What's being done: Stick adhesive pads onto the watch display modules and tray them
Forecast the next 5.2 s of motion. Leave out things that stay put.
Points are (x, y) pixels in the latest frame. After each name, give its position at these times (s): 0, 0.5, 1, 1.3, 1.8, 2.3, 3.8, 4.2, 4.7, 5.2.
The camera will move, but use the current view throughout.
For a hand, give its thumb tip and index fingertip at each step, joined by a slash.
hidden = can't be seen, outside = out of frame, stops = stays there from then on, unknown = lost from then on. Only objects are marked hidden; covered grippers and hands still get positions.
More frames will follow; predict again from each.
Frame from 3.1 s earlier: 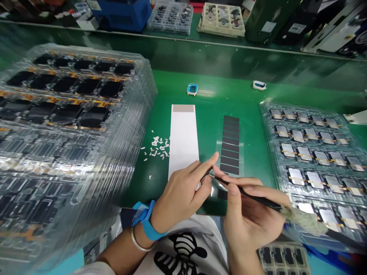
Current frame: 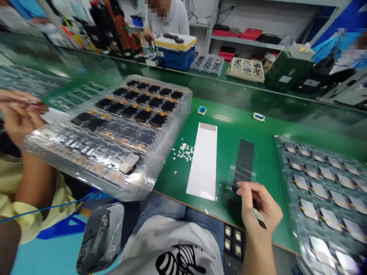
black tweezers with taped handle: (254, 212) (255, 212) (268, 211) (232, 192) (213, 188) (210, 188) (228, 167) (223, 169) stops
watch display module with orange flex cable: (98, 124) (89, 120) (160, 152) (200, 169) (195, 167) (195, 169) stops
right hand: (243, 186)/(240, 189) (241, 186)/(241, 187) (247, 172)/(242, 175) (220, 163)/(217, 161) (207, 168)/(204, 165) (208, 168)/(202, 167) (202, 167)/(202, 176) (203, 166)/(202, 174) (203, 167)/(205, 179) (202, 166)/(203, 176)

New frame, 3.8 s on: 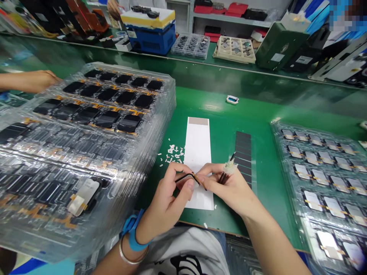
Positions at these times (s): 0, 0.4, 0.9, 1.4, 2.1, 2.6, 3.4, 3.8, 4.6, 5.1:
black tweezers with taped handle: (226, 173) (220, 176) (219, 175) (219, 176) (222, 174) (222, 168) (247, 162) (254, 180) (240, 164) (237, 163)
watch display module with orange flex cable: (187, 179) (187, 180) (188, 179) (187, 179) (189, 180) (189, 181) (201, 159) (202, 158) (199, 168) (198, 168)
left hand: (191, 180)/(191, 179) (190, 179)/(190, 177) (190, 176)/(191, 176) (191, 175)/(191, 177) (190, 174)/(192, 177) (190, 176)/(191, 179) (195, 169)/(187, 161) (205, 165)/(202, 175) (200, 167)/(209, 164) (203, 170)/(210, 163)
right hand: (195, 177)/(195, 186) (195, 175)/(195, 184) (196, 175)/(199, 189) (194, 174)/(197, 186) (194, 176)/(193, 184) (192, 182)/(196, 184) (209, 161)/(209, 166) (213, 162)/(212, 163) (205, 169)/(206, 171) (203, 170)/(206, 171)

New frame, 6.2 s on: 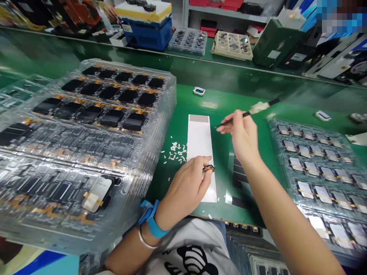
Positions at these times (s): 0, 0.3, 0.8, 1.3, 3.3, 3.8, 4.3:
black tweezers with taped handle: (247, 115) (230, 112) (224, 113) (221, 113) hidden hidden (342, 141)
watch display module with orange flex cable: (209, 169) (208, 170) (204, 172) (202, 171) (206, 180) (248, 232) (206, 174)
left hand: (209, 171)/(212, 167) (208, 171)/(213, 165) (205, 172)/(210, 165) (206, 173)/(215, 162) (211, 183)/(208, 177) (250, 227)/(249, 233) (213, 168)/(206, 171)
right hand: (232, 109)/(227, 120) (212, 113)/(219, 114) (211, 115)/(215, 115) (209, 116)/(211, 114) unknown

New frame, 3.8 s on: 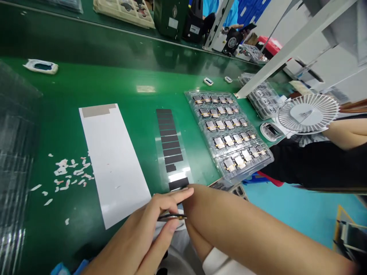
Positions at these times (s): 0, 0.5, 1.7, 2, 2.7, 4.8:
black tweezers with taped handle: hidden (200, 98) (153, 172) (154, 173) (154, 173) (190, 152)
watch display module with orange flex cable: (171, 218) (104, 188) (96, 186) (97, 186) (95, 187) hidden
left hand: (171, 213)/(176, 215) (107, 178)/(109, 182) (89, 182)/(102, 178) (89, 180)/(104, 178) (90, 179)/(100, 180) unknown

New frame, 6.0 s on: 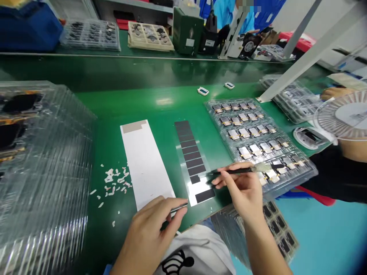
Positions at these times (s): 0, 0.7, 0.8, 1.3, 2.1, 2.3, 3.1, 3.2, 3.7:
black tweezers with taped handle: (242, 170) (230, 166) (230, 166) (233, 166) (203, 199) (198, 199) stops
watch display module with orange flex cable: (177, 210) hidden hidden hidden (155, 198) (152, 191) stops
small black adhesive pad: hidden (199, 177) (199, 177) (199, 177) (150, 200) (150, 195) hidden hidden hidden
left hand: (182, 207)/(188, 205) (192, 201)/(196, 206) (191, 201)/(196, 205) (190, 200)/(196, 203) (158, 194)/(163, 172) (156, 195)/(156, 165) stops
right hand: (224, 171)/(232, 169) (211, 171)/(218, 168) (211, 170)/(218, 168) (214, 169)/(222, 167) (175, 197)/(186, 197) (171, 195)/(182, 194) (170, 192)/(180, 192) (169, 192)/(180, 191) (168, 195)/(177, 196)

